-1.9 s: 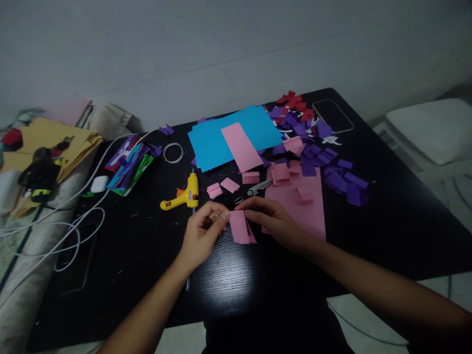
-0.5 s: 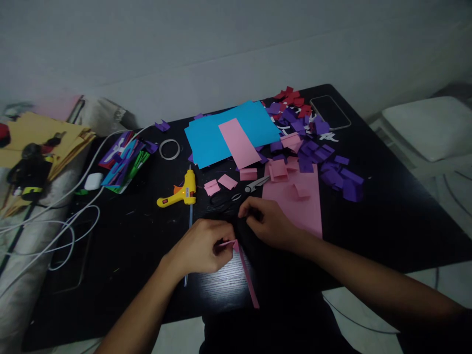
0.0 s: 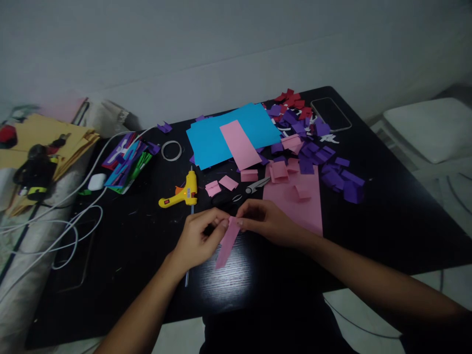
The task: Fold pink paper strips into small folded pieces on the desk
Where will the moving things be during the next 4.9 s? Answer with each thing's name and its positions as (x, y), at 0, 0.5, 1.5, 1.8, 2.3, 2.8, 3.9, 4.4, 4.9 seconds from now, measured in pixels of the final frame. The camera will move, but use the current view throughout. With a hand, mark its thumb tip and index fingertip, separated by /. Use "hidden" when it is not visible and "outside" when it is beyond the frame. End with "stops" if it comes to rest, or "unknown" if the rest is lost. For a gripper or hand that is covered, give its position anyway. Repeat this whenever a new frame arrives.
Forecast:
folded pink paper strip: (228, 241) (227, 238) (238, 243) (242, 242) (241, 240) (239, 227) (233, 211) (239, 223) (246, 237)
left hand: (227, 222)/(232, 225) (231, 219)/(229, 225) (232, 220)/(227, 232) (233, 221)/(227, 233) (232, 221)/(228, 232) (227, 214)/(226, 226) (222, 206)/(219, 203) (230, 215)/(231, 207) (234, 219)/(236, 213)
right hand: (234, 224)/(238, 222) (234, 223)/(238, 220) (236, 219)/(239, 212) (236, 218)/(236, 214) (236, 218)/(238, 221) (232, 233)/(240, 212) (240, 219)/(236, 205) (240, 216)/(238, 214) (235, 222)/(238, 220)

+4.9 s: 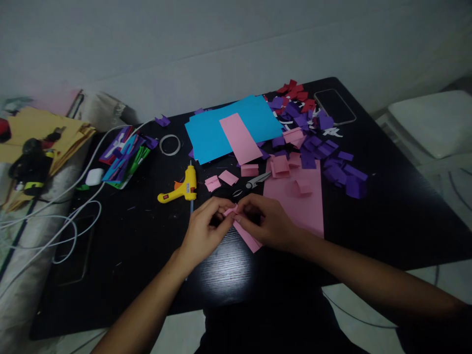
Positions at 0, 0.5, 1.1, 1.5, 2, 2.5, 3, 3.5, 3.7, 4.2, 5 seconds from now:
folded pink paper strip: (246, 232) (244, 233) (238, 239) (244, 238) (237, 237) (238, 242) (238, 235) (236, 236) (233, 236) (232, 236) (234, 262)
left hand: (234, 214)/(235, 208) (232, 213)/(234, 212) (227, 215)/(237, 212) (228, 214)/(237, 211) (232, 212)/(232, 211) (232, 213)/(231, 212) (232, 218)/(230, 209) (232, 217)/(232, 213) (233, 218)/(233, 216) (232, 218)/(233, 218) (237, 235)/(235, 231)
right hand: (235, 217)/(238, 215) (238, 207)/(232, 206) (237, 212)/(235, 208) (237, 210)/(233, 209) (236, 210)/(239, 212) (244, 224)/(229, 221) (241, 221)/(234, 217) (239, 225)/(235, 219) (238, 226)/(235, 220) (238, 227)/(235, 222) (240, 231)/(235, 233)

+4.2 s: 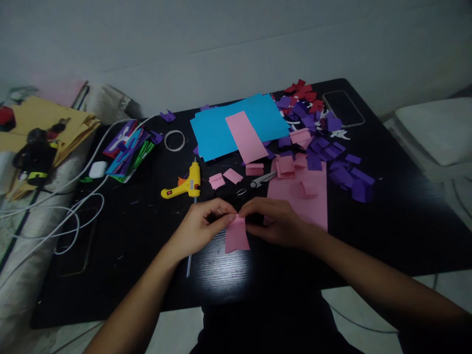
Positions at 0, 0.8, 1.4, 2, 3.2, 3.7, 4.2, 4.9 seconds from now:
folded pink paper strip: (236, 234) (237, 261) (240, 248) (236, 245) (238, 250) (243, 243) (239, 252) (241, 243)
left hand: (236, 216)/(237, 216) (240, 233)/(239, 229) (236, 221)/(240, 221) (231, 220)/(240, 218) (239, 223)/(236, 218) (235, 218)/(237, 217) (236, 221)/(237, 224) (236, 226)/(237, 226)
right hand: (242, 225)/(239, 221) (244, 230)/(239, 232) (241, 220)/(238, 214) (241, 219)/(239, 212) (244, 228)/(236, 226) (243, 227)/(241, 221) (245, 230)/(238, 229) (243, 231)/(244, 225)

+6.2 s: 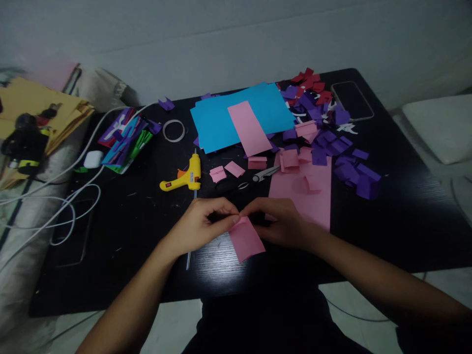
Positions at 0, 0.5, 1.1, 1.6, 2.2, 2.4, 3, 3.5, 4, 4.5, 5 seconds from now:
folded pink paper strip: (246, 238) (244, 241) (243, 249) (244, 248) (247, 243) (244, 245) (242, 242) (242, 242) (240, 248) (248, 238) (248, 241)

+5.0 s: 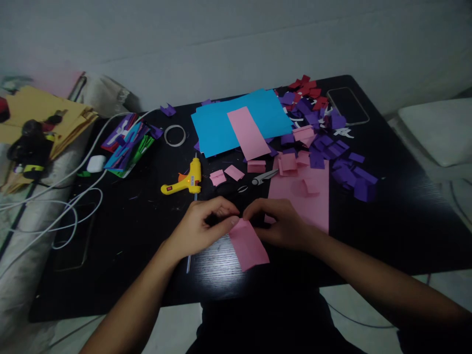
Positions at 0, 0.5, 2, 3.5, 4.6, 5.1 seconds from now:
folded pink paper strip: (248, 244) (244, 244) (245, 248) (236, 237) (250, 233) (261, 237)
left hand: (236, 218)/(238, 218) (237, 218)/(239, 221) (237, 220)/(238, 224) (234, 210)/(227, 219) (232, 226)/(257, 231) (241, 233)/(261, 239)

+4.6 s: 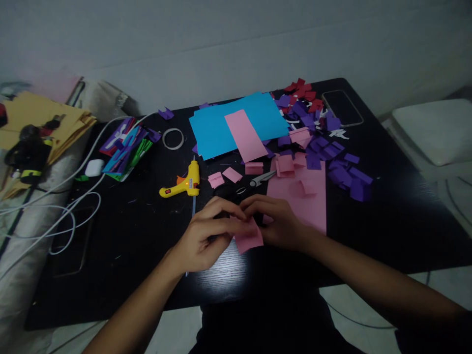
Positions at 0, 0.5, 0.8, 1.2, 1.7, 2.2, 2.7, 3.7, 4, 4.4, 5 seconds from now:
folded pink paper strip: (249, 235) (259, 238) (254, 232) (256, 239) (251, 243) (244, 246) (248, 256) (243, 245) (244, 247) (247, 250) (248, 250)
left hand: (230, 228)/(255, 233) (240, 234)/(259, 240) (237, 229)/(256, 227) (235, 233)/(255, 234) (230, 235)/(240, 243) (227, 231)/(232, 241) (230, 237)/(238, 248) (236, 215)/(231, 221) (235, 217)/(232, 225) (234, 220)/(233, 227) (234, 222)/(235, 228)
right hand: (241, 226)/(244, 223) (241, 227)/(246, 226) (241, 230)/(243, 224) (239, 236)/(241, 225) (242, 233)/(244, 228) (246, 252)/(243, 235) (240, 235)/(238, 230) (243, 222)/(239, 221) (243, 222)/(239, 221) (243, 224)/(239, 225) (244, 223)/(239, 225)

